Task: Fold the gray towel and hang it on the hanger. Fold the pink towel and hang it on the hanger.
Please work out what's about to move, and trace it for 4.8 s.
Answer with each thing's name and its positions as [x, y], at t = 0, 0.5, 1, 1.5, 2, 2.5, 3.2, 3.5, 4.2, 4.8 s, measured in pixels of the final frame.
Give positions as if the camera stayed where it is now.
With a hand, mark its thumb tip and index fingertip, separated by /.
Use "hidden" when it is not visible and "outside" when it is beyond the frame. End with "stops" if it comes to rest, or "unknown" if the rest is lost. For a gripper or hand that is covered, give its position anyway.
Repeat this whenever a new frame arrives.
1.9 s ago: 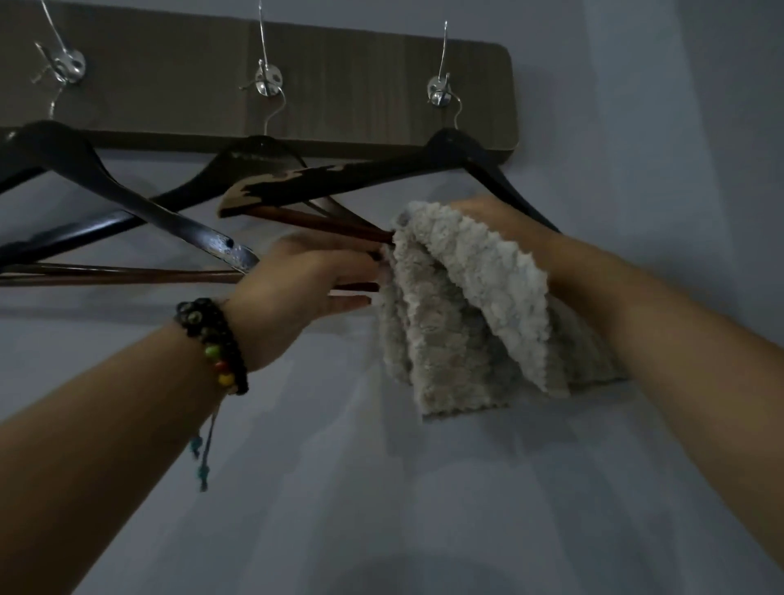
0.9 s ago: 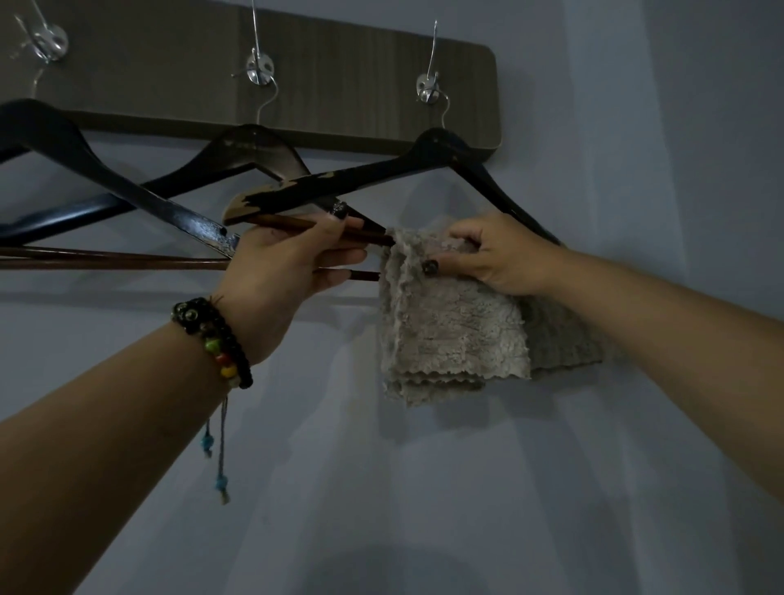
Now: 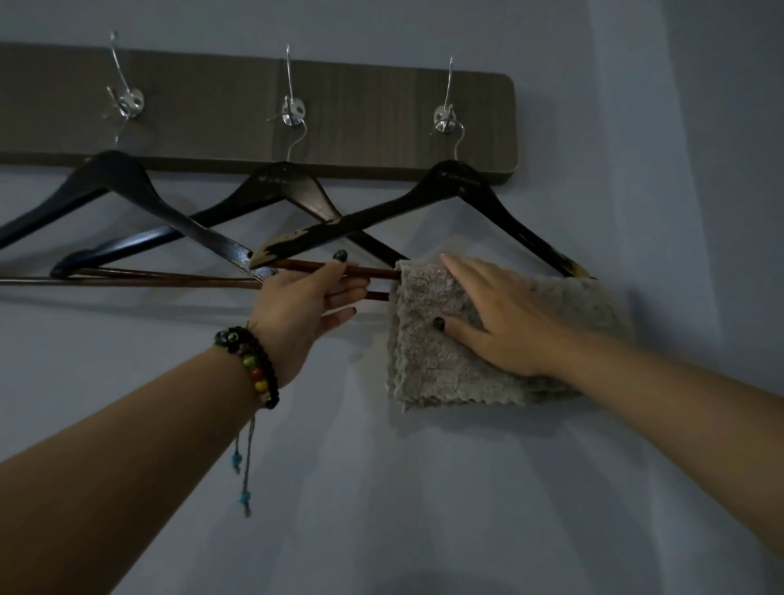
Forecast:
gray textured towel: [453, 336] [371, 341] [371, 341] [371, 341] [371, 341] hidden hidden hidden hidden hidden
left hand: [338, 264]/[358, 268] [221, 324]/[237, 307] outside unknown
right hand: [438, 317]/[443, 252] [360, 368]/[384, 284] outside/[169, 395] unknown

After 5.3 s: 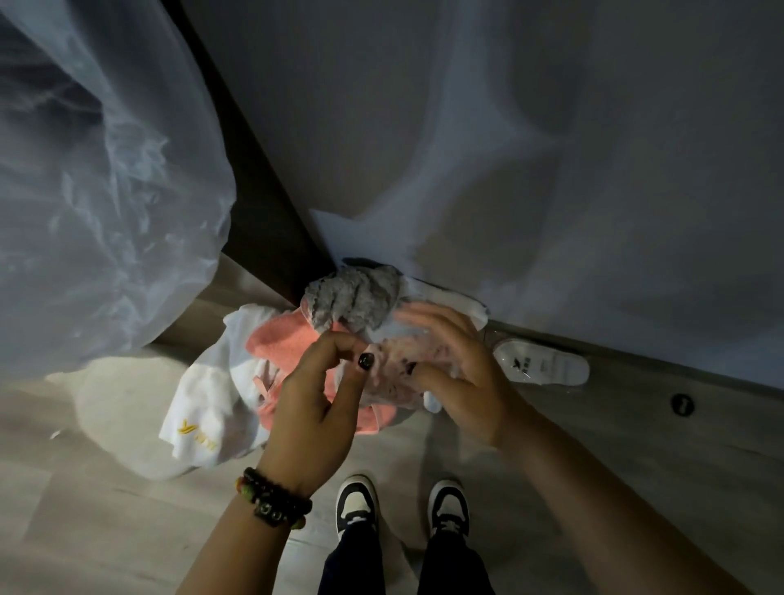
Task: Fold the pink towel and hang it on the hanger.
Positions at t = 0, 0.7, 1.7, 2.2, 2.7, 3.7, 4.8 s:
pink speckled towel: [404, 368] [440, 407] [442, 376] [590, 431] outside hidden hidden
gray textured towel: [352, 298] [354, 295] [394, 384] outside hidden hidden hidden
left hand: [364, 358]/[374, 359] [343, 335]/[333, 322] [380, 374]/[374, 359] unknown
right hand: [412, 367]/[391, 319] [448, 350]/[441, 350] [500, 391]/[513, 414] unknown

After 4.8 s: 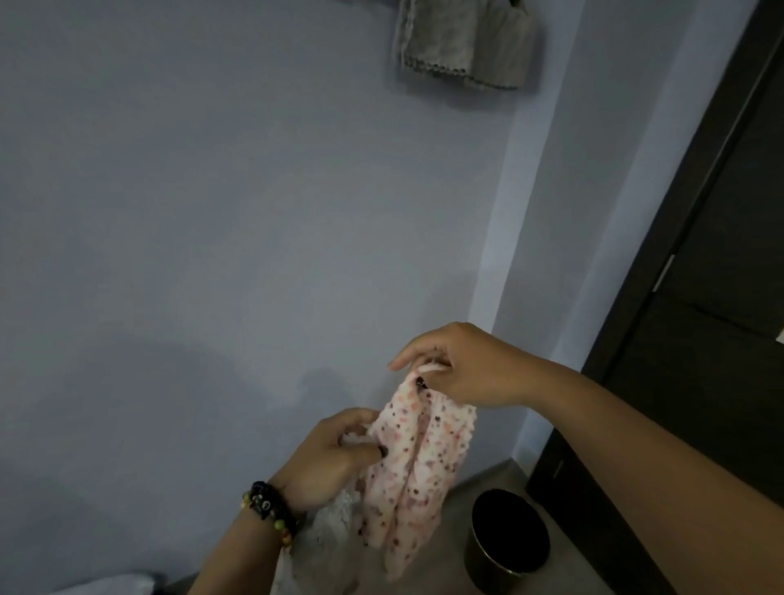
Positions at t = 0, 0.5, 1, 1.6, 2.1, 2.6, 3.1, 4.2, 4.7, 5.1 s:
pink speckled towel: [414, 466] [422, 345] [436, 300] [403, 294] [427, 266] [415, 255] [417, 266] [432, 238] [405, 252] [416, 262]
gray textured towel: [322, 540] [342, 397] [395, 345] [354, 332] [378, 287] [381, 274] [382, 282] [375, 260] [347, 281] [362, 288]
left hand: [388, 448]/[393, 429] [368, 334]/[366, 339] [374, 286]/[379, 285] [339, 268]/[328, 286] [378, 232]/[366, 222] [389, 218]/[382, 216] [394, 226]/[391, 225] [411, 205]/[393, 208] [371, 207]/[365, 193] [368, 217]/[368, 216]
right hand: [426, 367]/[390, 366] [463, 303]/[462, 302] [466, 267]/[464, 263] [424, 240]/[424, 247] [415, 227]/[404, 222] [402, 220]/[408, 212] [403, 226]/[408, 218] [440, 196]/[448, 199] [418, 200]/[428, 205] [415, 220]/[410, 208]

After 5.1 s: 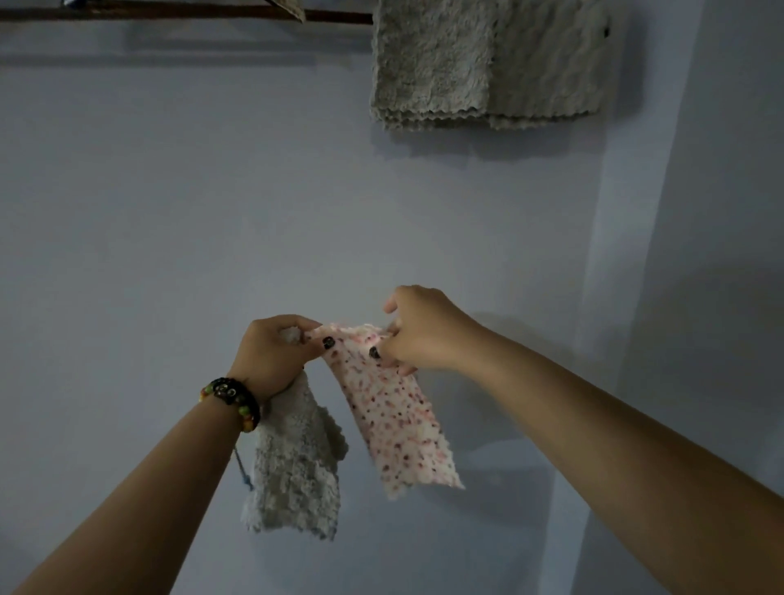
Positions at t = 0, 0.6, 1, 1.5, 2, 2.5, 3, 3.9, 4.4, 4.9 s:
pink speckled towel: [394, 411] [438, 432] [482, 423] [461, 385] [419, 372] [421, 372] [424, 381] [336, 393] [312, 280] [293, 142]
gray textured towel: [296, 456] [335, 457] [401, 438] [402, 411] [373, 420] [376, 428] [360, 433] [239, 392] [181, 359] [236, 228]
left hand: [327, 338]/[323, 337] [389, 346]/[402, 324] [452, 321]/[455, 332] [440, 290]/[441, 303] [392, 288]/[393, 302] [395, 295]/[398, 308] [380, 298]/[383, 310] [348, 276]/[342, 286] [268, 252]/[257, 253] [241, 32]/[247, 46]
right hand: [386, 347]/[389, 322] [404, 345]/[421, 316] [459, 366]/[479, 351] [473, 403]/[481, 395] [431, 427]/[436, 396] [435, 438]/[428, 387] [475, 405]/[495, 436] [344, 325]/[348, 317] [338, 229]/[328, 243] [317, 156]/[300, 74]

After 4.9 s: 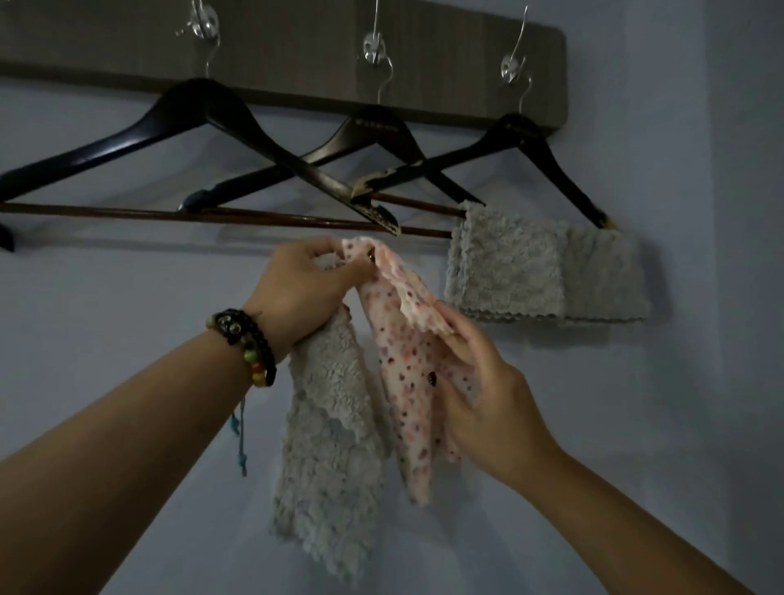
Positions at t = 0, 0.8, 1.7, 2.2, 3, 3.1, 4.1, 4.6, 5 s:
pink speckled towel: [410, 356] [433, 228] [545, 255] [516, 259] [487, 270] [486, 271] [468, 273] [447, 285] [447, 285]
gray textured towel: [331, 448] [327, 311] [426, 334] [384, 387] [437, 379] [423, 385] [406, 441] [441, 539] outside
left hand: [373, 257]/[371, 266] [408, 145]/[394, 171] [463, 217]/[476, 186] [453, 284]/[452, 282] [451, 238]/[453, 247] [430, 243]/[435, 253] [431, 282]/[431, 282] [373, 361]/[379, 364] [337, 504]/[363, 516]
right hand: [432, 368]/[434, 299] [421, 225]/[457, 170] [505, 209]/[493, 205] [493, 212]/[489, 224] [464, 231]/[469, 239] [468, 229]/[471, 241] [490, 289]/[508, 269] [506, 497]/[494, 446] [460, 571]/[451, 579]

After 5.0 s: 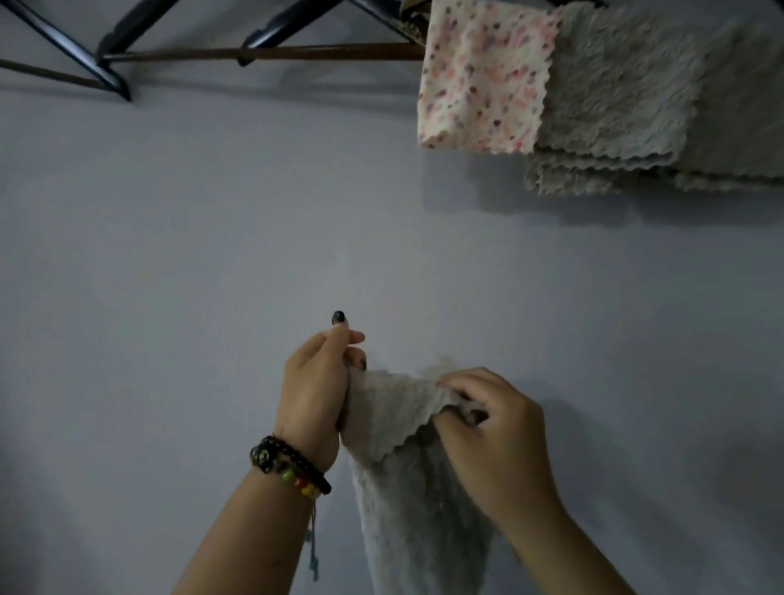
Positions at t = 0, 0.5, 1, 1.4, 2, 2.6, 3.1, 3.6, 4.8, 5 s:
gray textured towel: [416, 478] outside outside hidden hidden outside hidden hidden outside outside
left hand: [346, 324]/[369, 339] outside outside unknown
right hand: [443, 399]/[435, 405] [345, 555]/[327, 577] outside unknown

